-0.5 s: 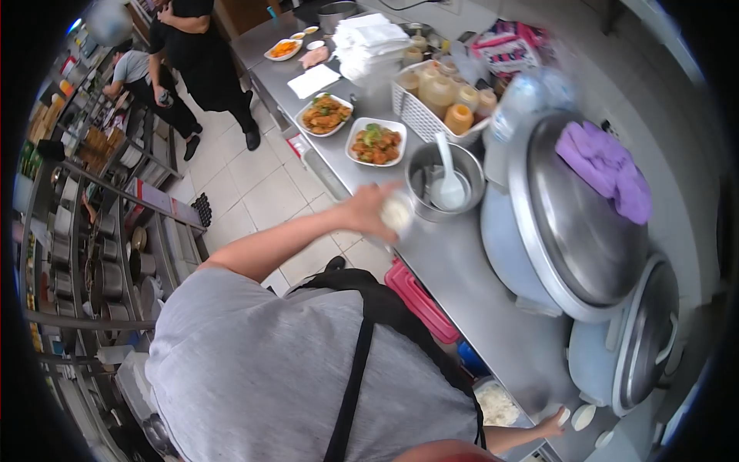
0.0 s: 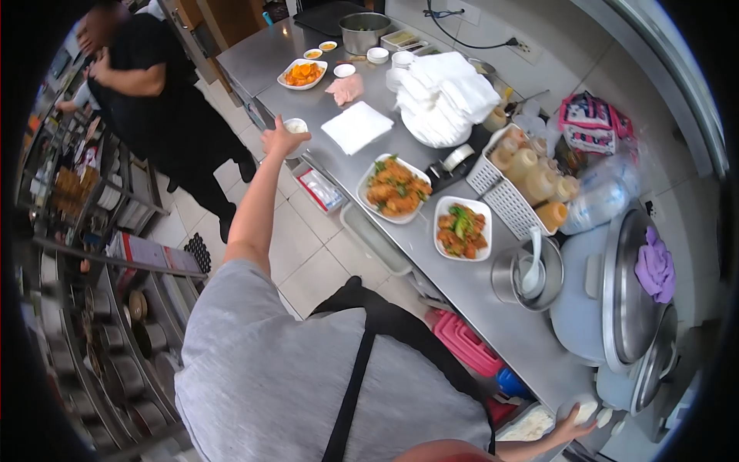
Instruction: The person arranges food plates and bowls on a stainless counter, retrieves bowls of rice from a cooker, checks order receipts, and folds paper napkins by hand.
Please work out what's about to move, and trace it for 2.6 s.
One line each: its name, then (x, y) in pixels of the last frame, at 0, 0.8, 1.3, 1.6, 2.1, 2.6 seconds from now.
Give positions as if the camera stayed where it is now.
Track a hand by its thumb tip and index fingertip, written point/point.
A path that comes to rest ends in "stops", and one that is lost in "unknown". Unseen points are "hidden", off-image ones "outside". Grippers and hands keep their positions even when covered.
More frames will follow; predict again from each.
small white bowl of rice: (296, 127) (296, 111) (316, 101) (320, 92) (325, 101) (325, 101)
small white bowl of rice: (584, 411) (315, 108) (341, 80) (349, 84) stops
left hand: (310, 135)/(279, 113) (294, 116)/(286, 81) (313, 108)/(308, 70) (336, 89)/(326, 64) (533, 356)/(551, 347) (528, 383)/(548, 381)
right hand: (580, 400)/(597, 415) (307, 110)/(319, 79) (339, 89)/(337, 59) (507, 162)/(525, 134) (597, 446)/(598, 455) (603, 421)/(598, 440)

